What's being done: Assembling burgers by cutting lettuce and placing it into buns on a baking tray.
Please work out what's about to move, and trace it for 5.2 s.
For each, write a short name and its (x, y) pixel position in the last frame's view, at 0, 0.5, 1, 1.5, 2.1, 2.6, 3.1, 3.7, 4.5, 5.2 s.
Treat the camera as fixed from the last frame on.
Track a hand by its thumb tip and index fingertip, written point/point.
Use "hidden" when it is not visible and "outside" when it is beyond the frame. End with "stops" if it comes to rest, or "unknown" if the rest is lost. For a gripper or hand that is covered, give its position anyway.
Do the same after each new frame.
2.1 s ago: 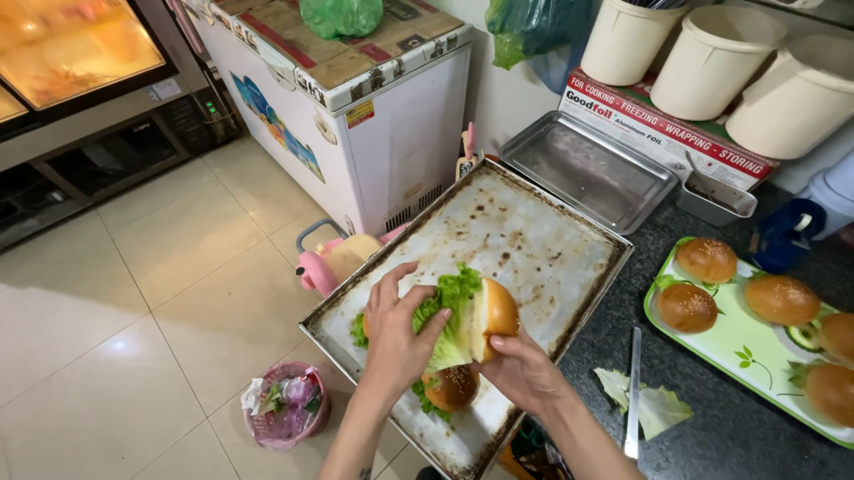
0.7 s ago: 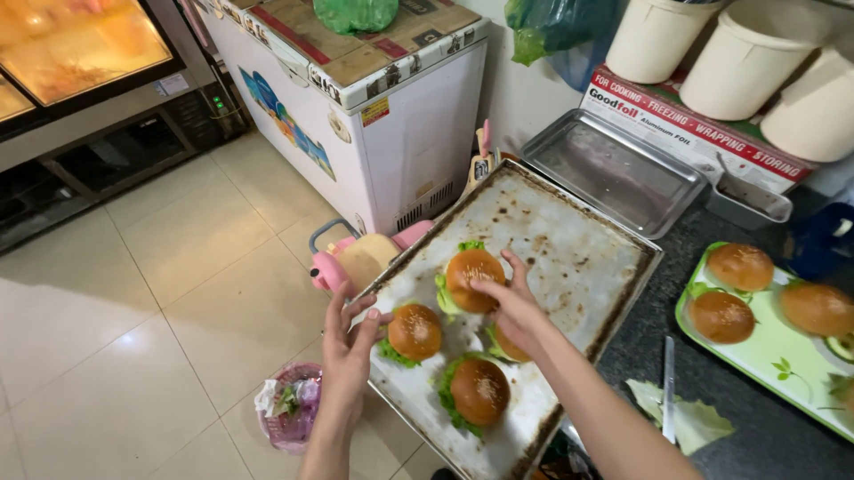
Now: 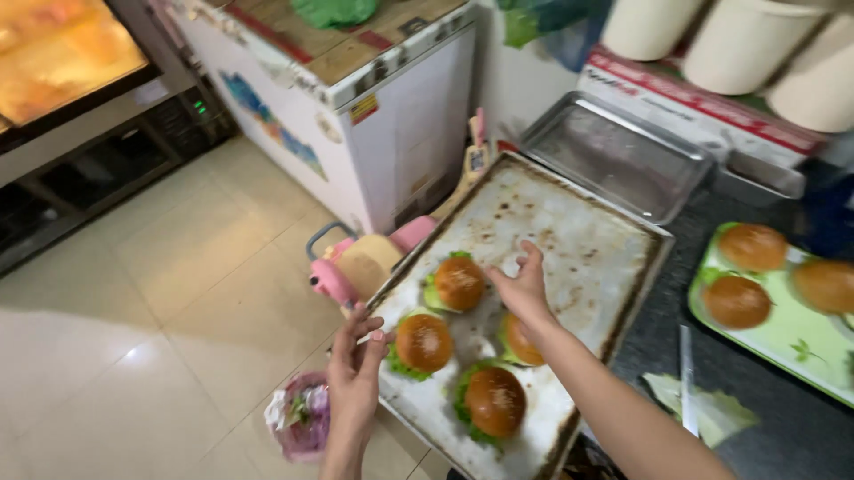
left hand: (378, 337)/(364, 309) (696, 387)/(691, 360) outside outside outside outside outside outside outside outside
right hand: (491, 269)/(525, 243) (784, 370)/(786, 354) outside outside outside outside outside outside outside outside

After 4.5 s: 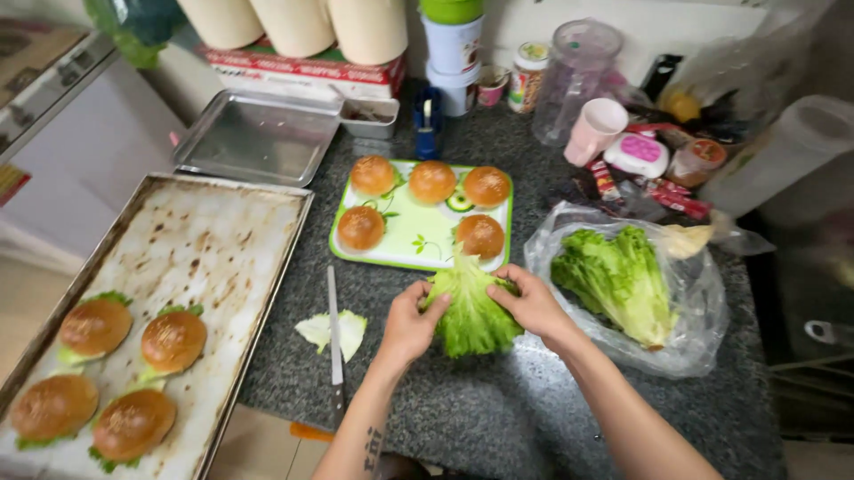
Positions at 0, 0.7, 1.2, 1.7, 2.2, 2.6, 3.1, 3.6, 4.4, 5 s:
long serrated knife: (335, 347) (335, 347) (332, 350) (326, 399) (385, 408) (396, 411) (403, 417) (398, 423) (378, 340) (379, 313)
green lettuce leaf: (471, 309) (427, 352) (411, 365) (411, 367) (426, 355) (429, 347) (432, 345) (432, 344) (444, 373) (424, 368)
pale lettuce stem piece: hidden hidden hidden hidden (385, 344) (385, 344) (385, 344) (388, 357) (350, 330) (350, 330)
left hand: (448, 297)/(444, 300) (438, 368)/(434, 369) (348, 403)/(322, 372) (317, 453)/(306, 426) (367, 473)/(365, 453) (383, 466)/(376, 467) (388, 477)/outside outside (398, 402)/(382, 391) (413, 373)/(403, 378)
right hand: (486, 292)/(485, 285) (438, 340)/(442, 342) (415, 371)/(416, 340) (415, 373)/(410, 358) (415, 369)/(414, 352) (410, 364)/(413, 354) (412, 370)/(414, 354) (409, 369)/(414, 356) (434, 366)/(440, 356) (431, 365)/(435, 329)

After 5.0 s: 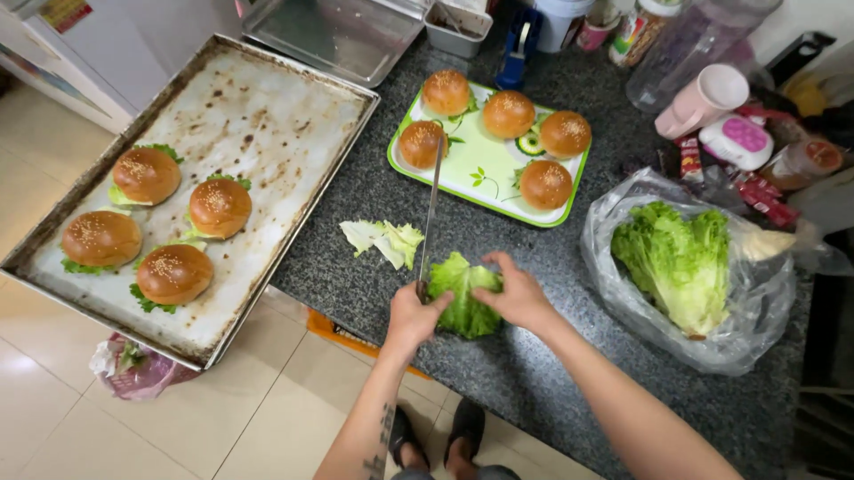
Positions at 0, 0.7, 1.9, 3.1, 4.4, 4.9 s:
long serrated knife: (428, 233) (423, 247) (442, 339) (439, 343) (330, 249) (337, 175)
green lettuce leaf: (464, 296) (452, 299) (461, 297) (452, 292) (443, 292) (443, 292)
left hand: (453, 297)/(440, 301) (441, 297)/(414, 293) (424, 397)/(422, 389) (420, 399)/(415, 393) (329, 286)/(313, 281) (353, 213)/(345, 202)
right hand: (472, 295)/(483, 263) (472, 303)/(453, 277) (474, 300)/(454, 268) (455, 339)/(448, 321) (504, 293)/(501, 275) (477, 233)/(479, 222)

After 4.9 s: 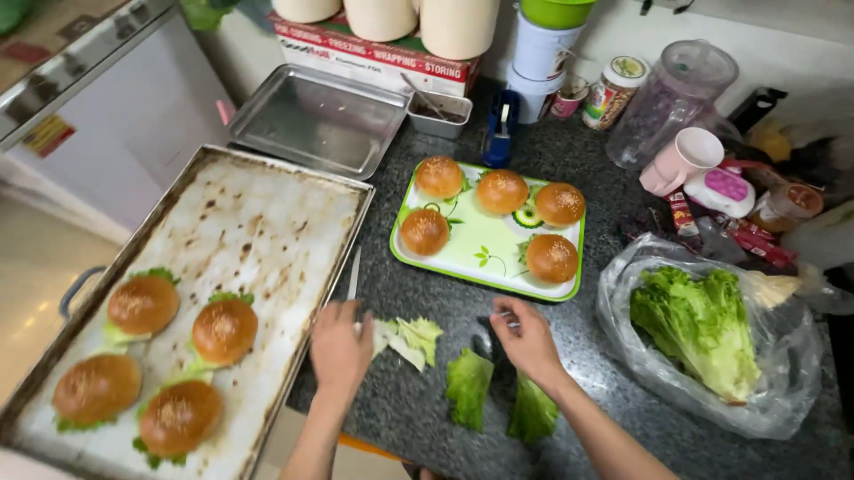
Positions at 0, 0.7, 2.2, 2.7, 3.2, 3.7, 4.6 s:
sesame burger bun: (424, 232) (426, 237) (508, 275) (515, 279) (512, 271) (484, 297) (557, 326)
long serrated knife: (352, 291) hidden (347, 333) stops
wilted lettuce piece: hidden hidden (478, 282) (479, 292) (485, 288) (423, 273) (414, 334)
left hand: (368, 319)/(359, 307) (447, 231)/(420, 226) (458, 246)/(466, 239) (469, 254)/(474, 248) (474, 308)/(476, 296) (408, 277)/(413, 270) (463, 362)/(460, 350)
right hand: (496, 321)/(496, 307) (495, 286)/(497, 270) (513, 292)/(518, 246) (528, 280)/(508, 267) (534, 252)/(511, 257) (512, 288)/(494, 278) (595, 318)/(568, 312)

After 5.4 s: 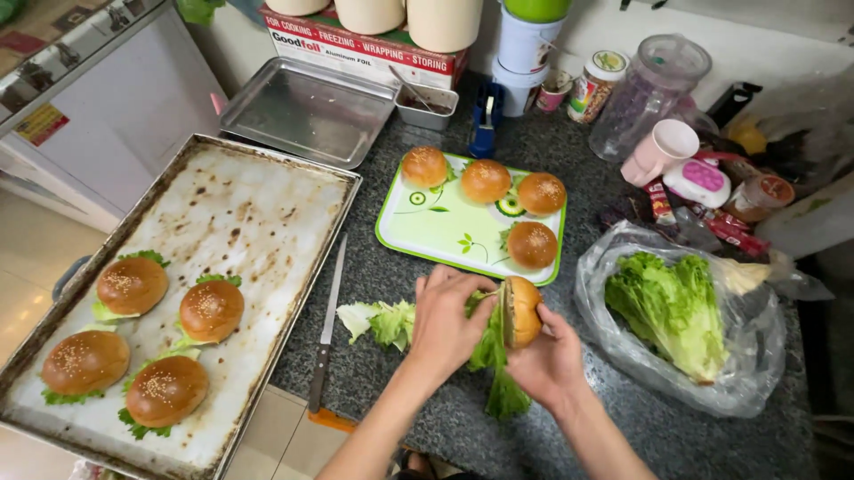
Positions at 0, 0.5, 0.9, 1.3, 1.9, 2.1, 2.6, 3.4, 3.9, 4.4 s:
sesame burger bun: (519, 312) (505, 311) (497, 303) (466, 282) (416, 230) (416, 233) (414, 226) stops
sesame burger bun: (531, 244) (531, 244) (531, 244) (531, 244) (531, 244) (531, 244) (527, 236) (492, 249) (510, 251) (527, 253)
green lettuce leaf: (486, 331) (473, 313) (465, 298) (454, 246) (398, 209) (400, 213) (396, 209) (389, 214) stops
wilted lettuce piece: hidden hidden hidden hidden (506, 229) (506, 229) (503, 232) (469, 228) (479, 249) (486, 240)
left hand: (491, 304)/(491, 291) (482, 279)/(452, 229) (452, 298)/(435, 247) (435, 269)/(426, 251) (420, 208)/(394, 191) (427, 208)/(401, 203) (404, 193)/(388, 175) (466, 234)/(472, 228) (463, 236)/(465, 228) (477, 280)/(483, 255)
right hand: (538, 309)/(516, 297) (516, 307)/(493, 287) (518, 296)/(496, 273) (470, 282)/(492, 249) (525, 255)/(538, 242) (536, 243)/(569, 241) (504, 246)/(551, 222) (463, 271)/(513, 220) (503, 273)/(517, 227) (518, 272)/(530, 224)

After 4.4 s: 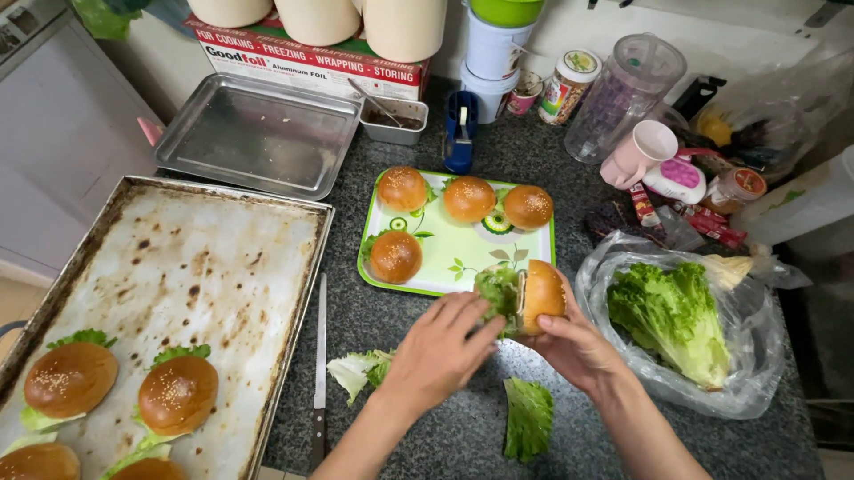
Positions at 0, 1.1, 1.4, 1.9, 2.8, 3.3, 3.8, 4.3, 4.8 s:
sesame burger bun: (539, 297) (493, 362) (502, 377) (503, 397) (547, 378) (625, 389) (676, 401) (621, 371) (608, 368)
cut green lettuce piece: (528, 419) (528, 419) (528, 419) (528, 419) (528, 419) (528, 419) (517, 447) (540, 388) (576, 378)
wilted lettuce piece: (498, 293) (443, 357) (435, 389) (461, 408) (383, 385) (400, 390) stops
left hand: (494, 341)/(498, 315) (421, 360)/(423, 348) (434, 398)/(439, 394) (456, 401)/(458, 394) (383, 394)/(378, 377) (490, 403)/(488, 395) (538, 425)/(534, 424) (556, 415)/(562, 353) (623, 385)/(592, 363)
right hand: (539, 328)/(537, 263) (523, 403)/(497, 322) (523, 411)/(506, 324) (527, 444)/(499, 350) (565, 411)/(566, 337) (647, 420)/(649, 350) (701, 431)/(707, 366) (648, 400)/(646, 335) (630, 427)/(593, 335)

